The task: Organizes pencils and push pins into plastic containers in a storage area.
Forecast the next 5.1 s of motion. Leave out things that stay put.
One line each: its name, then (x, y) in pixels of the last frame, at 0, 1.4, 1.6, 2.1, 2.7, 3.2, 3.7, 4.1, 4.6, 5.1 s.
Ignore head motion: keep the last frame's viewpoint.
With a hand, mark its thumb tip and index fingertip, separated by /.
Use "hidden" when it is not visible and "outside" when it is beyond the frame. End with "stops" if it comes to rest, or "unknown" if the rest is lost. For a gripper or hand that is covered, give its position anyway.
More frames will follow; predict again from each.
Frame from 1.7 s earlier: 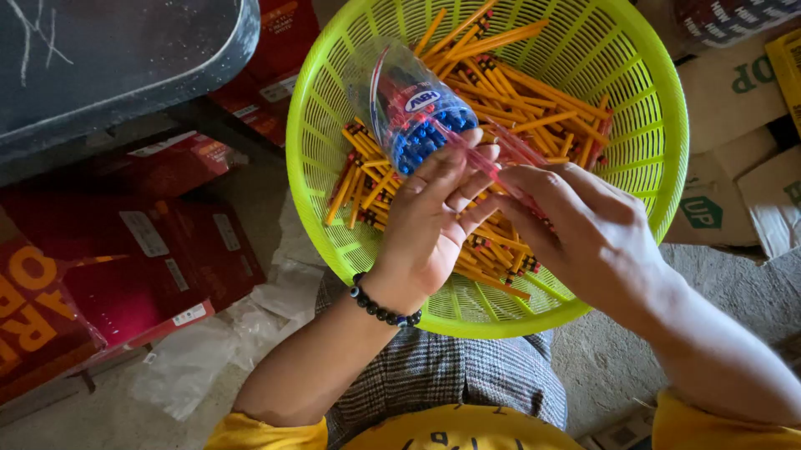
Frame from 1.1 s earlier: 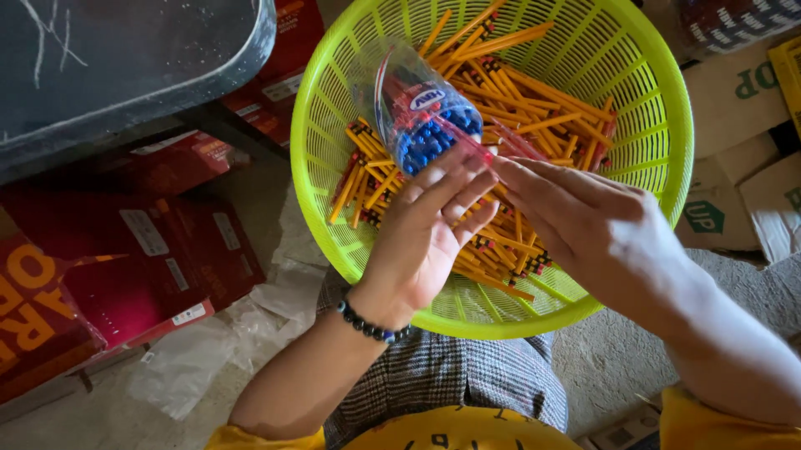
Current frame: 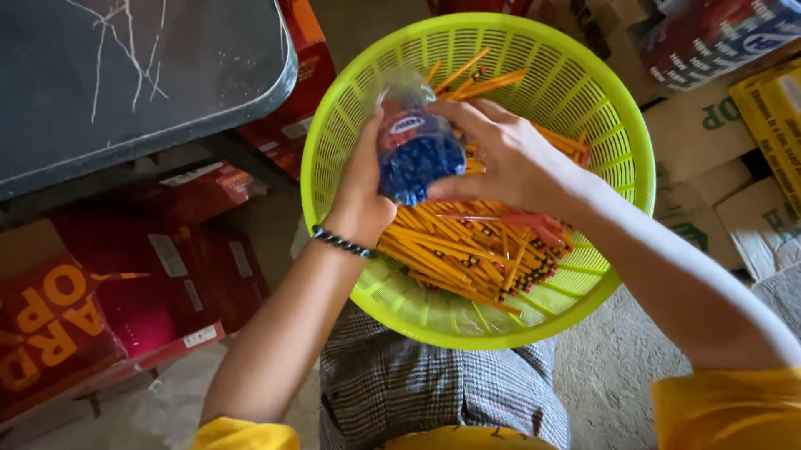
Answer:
clear tub of mostly blue pens: (413, 140) (476, 79) (468, 53) (442, 53) (434, 50) (415, 53) (411, 52) (408, 42) (423, 51) (430, 59)
left hand: (379, 109)/(415, 113) (398, 29)/(457, 40) (396, 20)/(478, 33) (409, 53)/(448, 45) (371, 57)/(430, 33) (355, 65)/(410, 36) (362, 70)/(410, 43) (374, 67)/(414, 41) (370, 74)/(417, 53) (358, 57)/(423, 34)
right hand: (431, 195)/(431, 102) (444, 173)/(546, 25) (442, 153)/(547, 10) (443, 148)/(509, 26) (443, 142)/(467, 74) (453, 131)/(479, 57) (468, 124)/(473, 61) (466, 125)/(475, 69) (477, 126)/(462, 74) (449, 135)/(436, 88)

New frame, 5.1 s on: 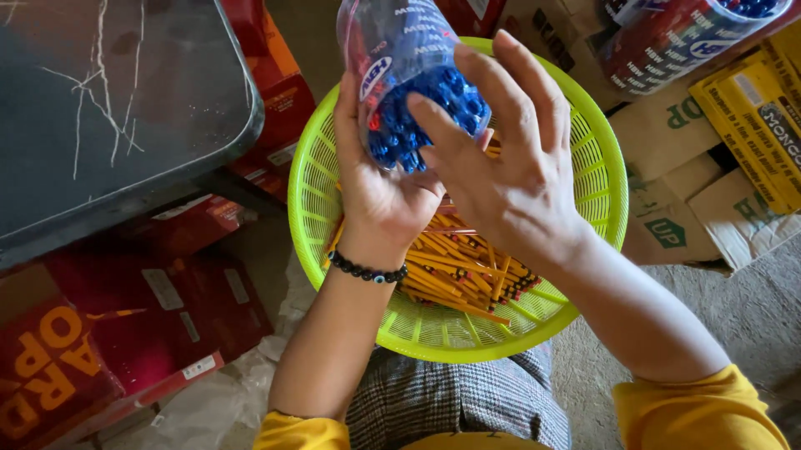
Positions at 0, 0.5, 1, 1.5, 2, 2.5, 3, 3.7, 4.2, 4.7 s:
clear tub of mostly blue pens: (411, 81) (397, 68) (379, 67) (385, 64) (400, 77) (415, 87) (425, 103) (427, 142) (426, 165) (429, 168)
left hand: (340, 83)/(401, 56) (348, 90)/(397, 57) (350, 100)/(393, 71) (369, 108)/(385, 70) (364, 104)/(407, 87) (366, 99)/(422, 75) (368, 104)/(419, 88) (394, 120)/(438, 123) (390, 160)/(409, 150) (444, 254)/(404, 190)
right hand: (433, 152)/(418, 110) (441, 160)/(438, 108) (431, 170)/(441, 98) (449, 166)/(463, 96) (427, 188)/(445, 99) (414, 183)/(448, 91) (440, 168)/(450, 101) (496, 178)/(467, 145) (480, 202)/(455, 171) (504, 244)/(502, 228)

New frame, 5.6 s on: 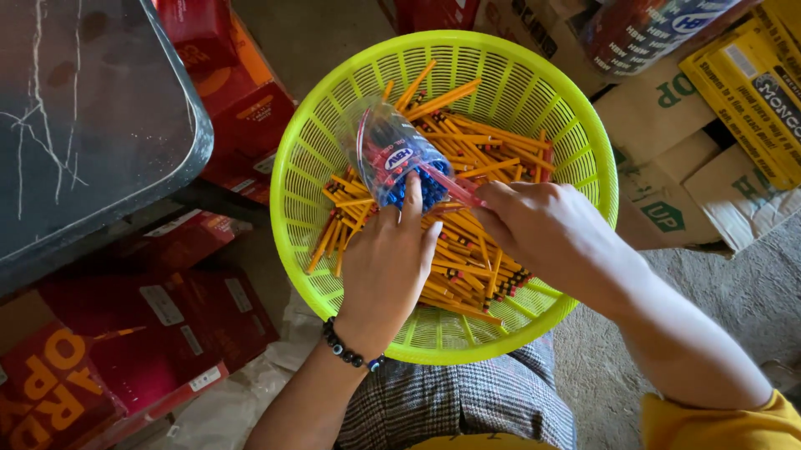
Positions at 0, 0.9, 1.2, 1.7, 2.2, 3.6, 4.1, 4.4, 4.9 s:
clear tub of mostly blue pens: (396, 155) (374, 157) (373, 155) (369, 154) (368, 161) (369, 167) (365, 166) (367, 164) (388, 167)
red pen: (451, 185) (407, 171) (391, 164) hidden hidden hidden hidden hidden hidden
red pen: hidden hidden hidden hidden hidden (423, 200) (420, 189) (387, 188) hidden
left hand: (436, 227)/(408, 173) (386, 185)/(372, 148) (382, 179)/(376, 157) (379, 187)/(378, 166) (382, 214)/(338, 145) (402, 246)/(372, 197) (406, 248)/(370, 198) (408, 244)/(373, 194) (347, 204)/(354, 142)
right hand: (478, 216)/(490, 212) (458, 218)/(432, 187) (417, 197)/(407, 175) (395, 171)/(402, 133) (423, 178)/(397, 138) (451, 215)/(448, 199) (416, 215)/(418, 177) (427, 255)/(406, 206) (439, 234)/(429, 166)

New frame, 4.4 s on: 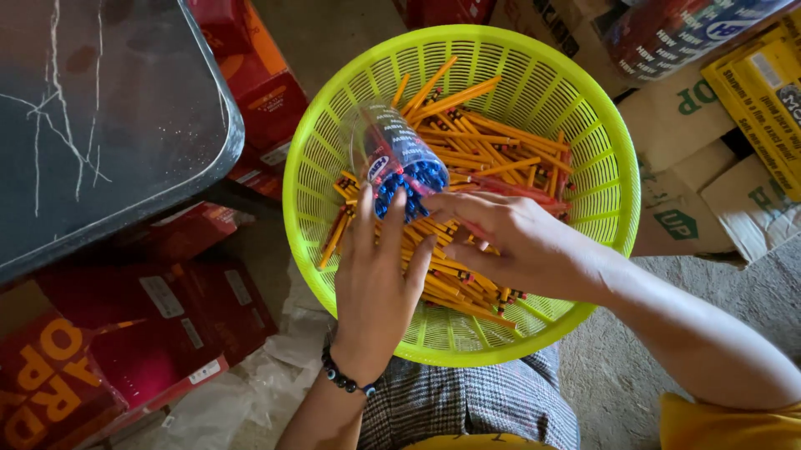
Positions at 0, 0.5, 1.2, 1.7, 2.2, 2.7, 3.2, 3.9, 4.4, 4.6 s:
clear tub of mostly blue pens: (397, 160) (407, 166) outside outside outside outside stops
clear tub of red and blue pens: (686, 36) (686, 36) (686, 36) (686, 36) (686, 36) (686, 36) outside outside outside outside
left hand: (430, 243)/(397, 191) (369, 199)/(379, 136) (455, 217)/(445, 176) (454, 265)/(453, 236) (453, 255)/(452, 224) (658, 79)/(663, 9) outside outside outside outside
right hand: (451, 255)/(431, 203) (463, 234)/(456, 163) (523, 13)/outside outside outside (650, 93)/(766, 27) (720, 42)/outside outside outside outside

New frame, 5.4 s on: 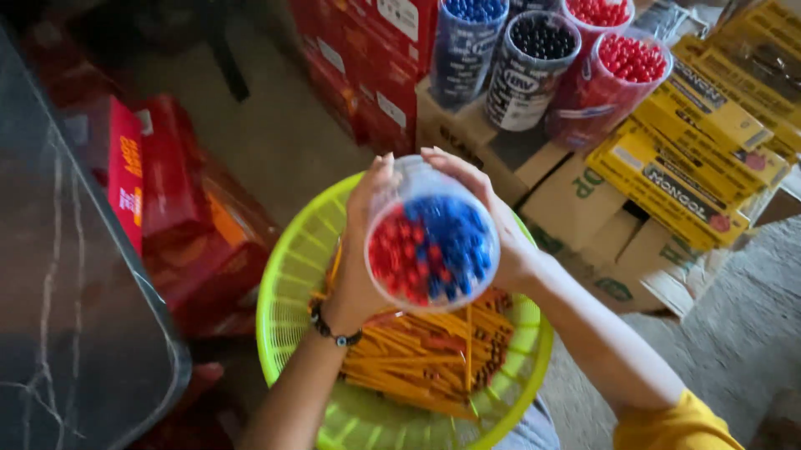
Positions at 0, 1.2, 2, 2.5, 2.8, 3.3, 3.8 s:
clear tub of red and blue pens: (428, 238) (388, 274) (379, 297) (374, 299) (377, 300) (379, 299) (372, 295)
left hand: (444, 291)/(376, 176) (415, 324)/(345, 241) (395, 340)/(366, 280) (393, 337)/(370, 296) (386, 336)/(370, 298) (391, 342)/(360, 292) (386, 332)/(355, 286)
right hand: (442, 230)/(437, 163) (402, 305)/(402, 214) (406, 339)/(393, 252) (415, 335)/(391, 258) (415, 342)/(393, 268) (413, 343)/(392, 268) (429, 313)/(430, 292)

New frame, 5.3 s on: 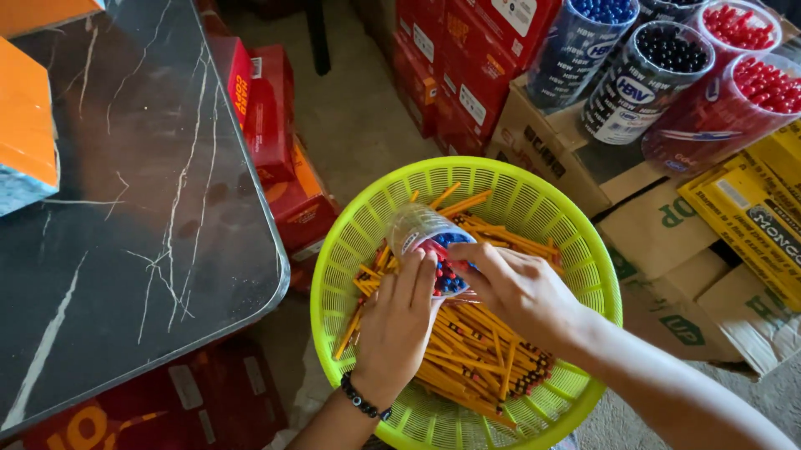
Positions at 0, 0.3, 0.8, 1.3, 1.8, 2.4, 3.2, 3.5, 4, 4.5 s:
red pen: (444, 255) (432, 255) (422, 253) hidden hidden hidden hidden hidden hidden hidden
red pen: hidden hidden hidden hidden hidden (473, 287) (498, 273) (470, 249) (433, 252) (420, 250)
left hand: (441, 298)/(426, 256) (431, 302)/(422, 258) (435, 302)/(424, 263) (441, 297)/(418, 249) (424, 300)/(423, 253) (442, 288)/(419, 247) (449, 290)/(426, 237) (448, 292)/(424, 241) (442, 293)/(423, 255) (437, 292)/(419, 259)
right hand: (458, 278)/(458, 256) (459, 276)/(443, 250) (439, 263)/(430, 246) (435, 263)/(429, 242) (444, 258)/(431, 241) (502, 314)/(498, 306) (521, 311)/(496, 275) (501, 310)/(485, 250) (452, 297)/(440, 264) (446, 269)/(422, 241)

